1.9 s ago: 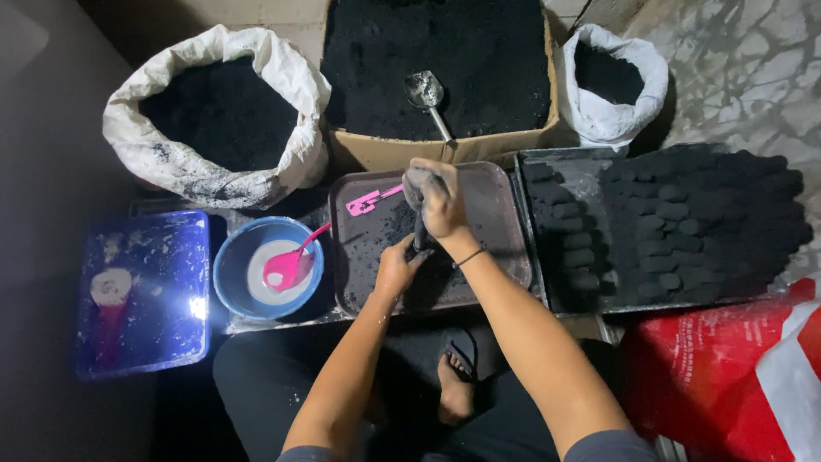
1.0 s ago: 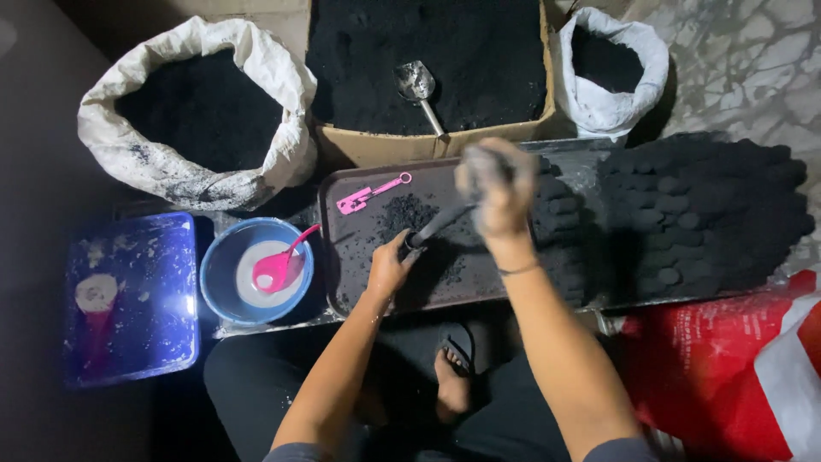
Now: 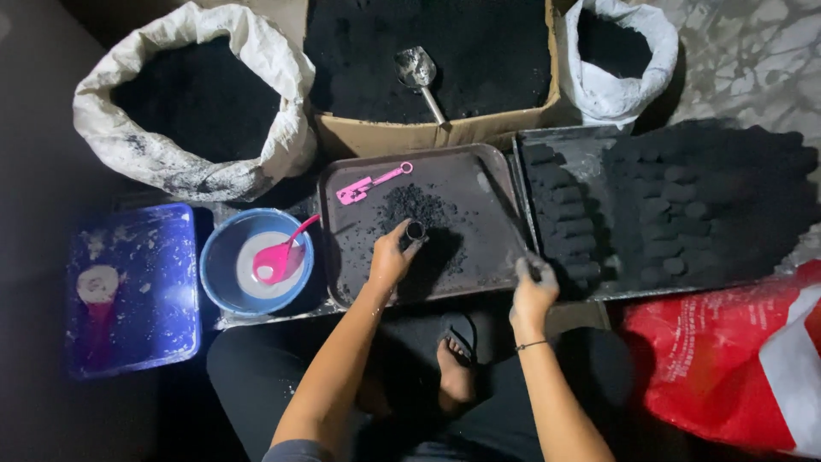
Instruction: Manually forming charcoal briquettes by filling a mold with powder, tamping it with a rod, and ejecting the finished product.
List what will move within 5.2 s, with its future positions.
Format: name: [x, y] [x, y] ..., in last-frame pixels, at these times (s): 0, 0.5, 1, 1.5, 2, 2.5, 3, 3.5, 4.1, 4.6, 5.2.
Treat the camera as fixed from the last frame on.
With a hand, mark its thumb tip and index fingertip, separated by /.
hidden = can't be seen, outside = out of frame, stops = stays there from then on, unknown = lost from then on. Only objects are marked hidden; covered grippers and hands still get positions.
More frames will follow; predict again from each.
long dark tamping rod: [505, 214] [487, 223] [487, 227] [487, 227] [487, 227] [487, 227] [485, 228] [485, 242] [480, 302] [482, 308] [479, 317]
metal tube mold: [412, 235] [412, 238] [403, 240] [399, 221] [395, 222] [414, 235] [411, 234] [416, 215] [435, 190] [450, 188] [460, 213]
left hand: [418, 241]/[410, 220] [418, 246]/[411, 223] [406, 234]/[386, 221] [412, 204]/[390, 215] [410, 209]/[393, 219] [411, 208]/[410, 227] [414, 211]/[410, 229] [417, 198]/[424, 211] [439, 181]/[446, 196] [463, 185]/[447, 191] [470, 218]/[459, 218]
right hand: [521, 259]/[529, 259] [484, 283]/[506, 276] [415, 257]/[424, 234] [410, 239]/[426, 222] [428, 215]/[433, 224] [409, 248]/[416, 226] [468, 213]/[473, 223] [475, 219]/[480, 216] [470, 274]/[473, 272] [467, 275]/[465, 277] [466, 251]/[470, 259]

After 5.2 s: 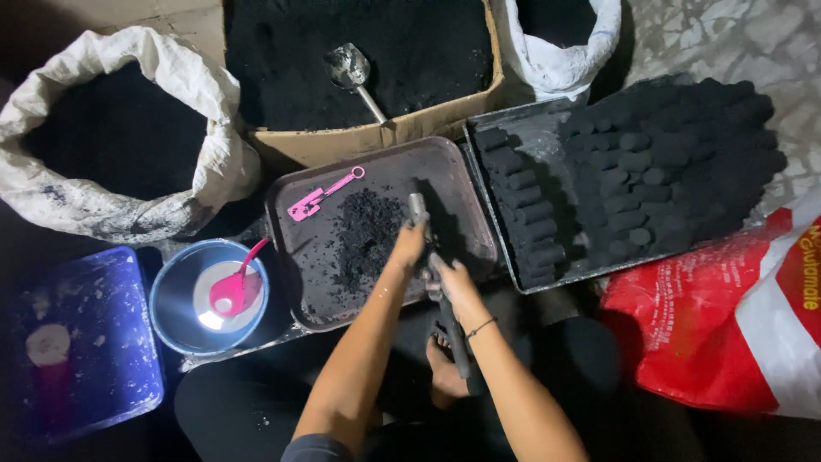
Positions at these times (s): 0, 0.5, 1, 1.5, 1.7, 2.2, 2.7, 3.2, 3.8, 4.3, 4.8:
long dark tamping rod: [452, 321] [457, 319] [449, 242] [446, 248] stops
metal tube mold: [419, 216] [371, 196] [324, 225] [320, 236] [320, 236] [320, 236] [320, 236] [320, 236] [322, 225] [331, 213] [404, 249]
cylindrical charcoal briquette: hidden [413, 185] [413, 185] [413, 188] [411, 190] [417, 224] [423, 240] [464, 175] [492, 120] [481, 125] [481, 125]
left hand: [428, 220]/[420, 220] [385, 200]/[376, 203] [334, 237]/[308, 223] [364, 219]/[359, 228] [375, 209]/[366, 212] [412, 224]/[398, 220] [431, 236]/[416, 229] [396, 214]/[384, 210] [335, 236]/[311, 228] [341, 227]/[319, 216] [375, 254]/[372, 245]
right hand: [429, 254]/[436, 261] [425, 298]/[443, 291] [440, 240]/[451, 222] [408, 204]/[414, 175] [409, 206]/[417, 174] [413, 241]/[421, 201] [428, 251]/[433, 217] [455, 183]/[482, 165] [468, 130]/[504, 105] [412, 183]/[422, 180] [406, 235]/[424, 223]

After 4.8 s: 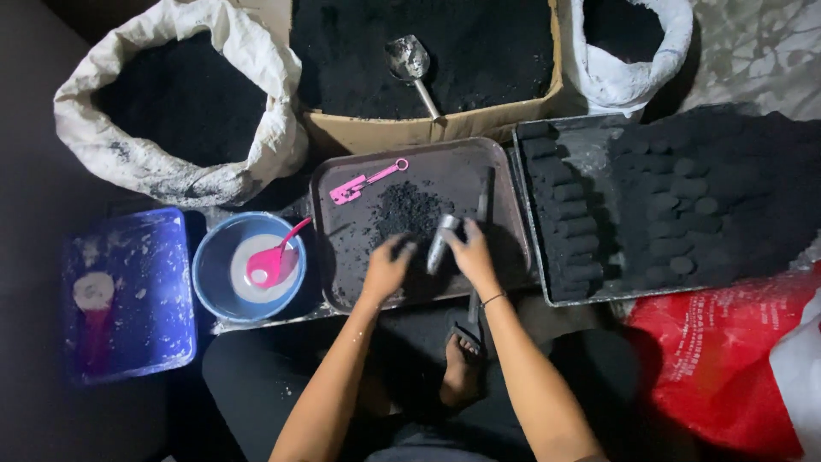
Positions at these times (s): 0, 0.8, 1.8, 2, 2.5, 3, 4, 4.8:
metal tube mold: [440, 243] [408, 234] stops
left hand: [413, 244]/[410, 235] [408, 275]/[378, 232] [399, 263]/[393, 222] [402, 271]/[394, 221] [385, 257]/[383, 238] [398, 212]/[388, 201] [409, 231]/[400, 208] [394, 269]/[374, 214]
right hand: [444, 229]/[462, 219] [407, 264]/[436, 209] [421, 250]/[417, 220] [411, 269]/[418, 213] [431, 246]/[424, 233] [426, 208]/[429, 206] [418, 230]/[424, 198] [421, 265]/[439, 212]

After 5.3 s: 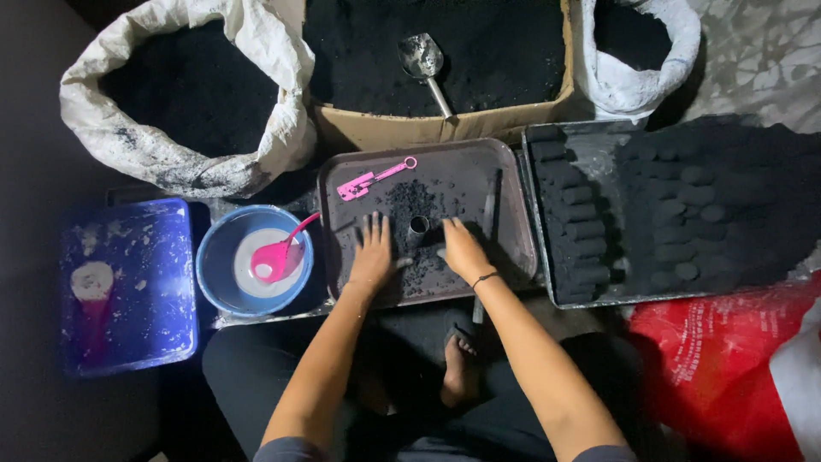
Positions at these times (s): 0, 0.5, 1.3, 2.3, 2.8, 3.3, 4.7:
left hand: [404, 265]/[386, 216] [413, 273]/[404, 214] [391, 230]/[386, 227] [391, 210]/[386, 219] [385, 268]/[381, 239] [386, 263]/[394, 232] [419, 239]/[404, 210]
right hand: [442, 254]/[445, 222] [423, 267]/[410, 210] [441, 224]/[447, 215] [438, 230]/[448, 198] [412, 264]/[427, 230] [442, 265]/[439, 240] [432, 220]/[420, 197]

